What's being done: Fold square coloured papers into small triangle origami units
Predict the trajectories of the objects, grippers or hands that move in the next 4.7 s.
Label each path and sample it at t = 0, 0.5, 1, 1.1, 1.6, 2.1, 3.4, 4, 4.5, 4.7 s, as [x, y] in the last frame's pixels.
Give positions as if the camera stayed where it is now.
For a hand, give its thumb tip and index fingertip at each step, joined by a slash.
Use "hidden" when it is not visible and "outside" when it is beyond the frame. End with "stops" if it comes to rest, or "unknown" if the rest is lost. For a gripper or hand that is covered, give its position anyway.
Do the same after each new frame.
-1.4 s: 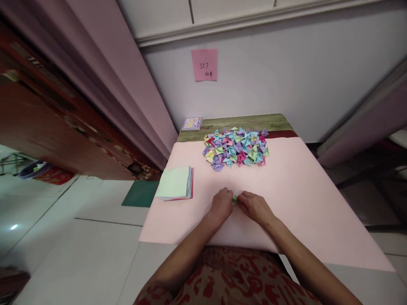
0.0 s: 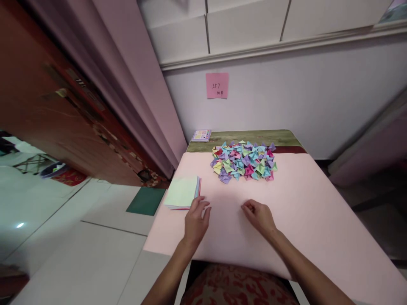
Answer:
light green paper sheet: [181, 191] [181, 191] [181, 189] [181, 188] [184, 189] [238, 211] [234, 210] [246, 197] [240, 200] [238, 198]
left hand: [208, 207]/[210, 205] [196, 202]/[188, 190] [189, 198]/[187, 195] [186, 197]/[187, 197] [195, 199]/[198, 198] [228, 213]/[229, 204] [235, 220]/[228, 209] [248, 202]/[248, 198] [245, 203]/[244, 201] [241, 200]/[240, 201]
right hand: [244, 206]/[245, 210] [246, 214]/[245, 215] [246, 214]/[245, 216] [246, 215]/[245, 216] [246, 213]/[247, 209] [249, 212]/[250, 210] [236, 213]/[241, 201] [253, 199]/[261, 190] [254, 203]/[254, 196] [257, 208]/[250, 201]

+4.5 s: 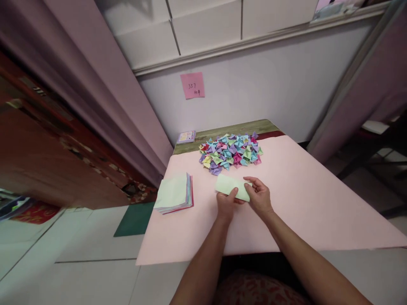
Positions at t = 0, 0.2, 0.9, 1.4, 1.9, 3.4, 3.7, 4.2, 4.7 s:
left hand: [237, 187]/[237, 187] [233, 185]/[233, 187] [230, 187]/[234, 189] [228, 187]/[232, 187] [233, 193]/[232, 186] [226, 185]/[228, 184] [227, 186]/[232, 189] [230, 188]/[224, 181] [230, 188]/[229, 184]
right hand: [247, 185]/[245, 180] [250, 190]/[243, 185] [245, 193]/[241, 189] [246, 193]/[242, 191] [243, 195]/[242, 192] [242, 194]/[243, 195] [243, 192]/[244, 193] stops

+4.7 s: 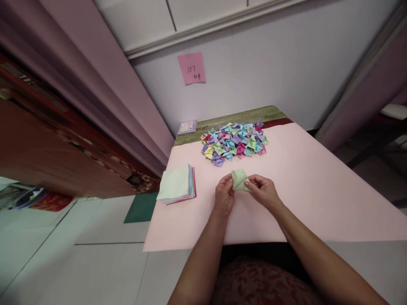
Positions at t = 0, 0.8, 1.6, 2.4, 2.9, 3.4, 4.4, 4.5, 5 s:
light green paper sheet: [240, 180] [242, 180] [241, 178] [246, 180] [247, 181] [245, 180] [252, 182] [253, 179] [242, 177]
left hand: [233, 180]/[232, 175] [242, 183]/[241, 182] [236, 179]/[237, 182] [240, 181]/[242, 183] [240, 181]/[242, 182] [239, 180]/[241, 182] [248, 187]/[250, 185] [252, 191]/[251, 187] [242, 183]/[245, 186]
right hand: [246, 183]/[245, 183] [244, 183]/[244, 173] [260, 166]/[251, 165] [261, 176]/[249, 174] [257, 178]/[247, 172] [247, 192]/[247, 182] [250, 187]/[249, 187] [251, 186]/[250, 186] [246, 177]/[245, 175]

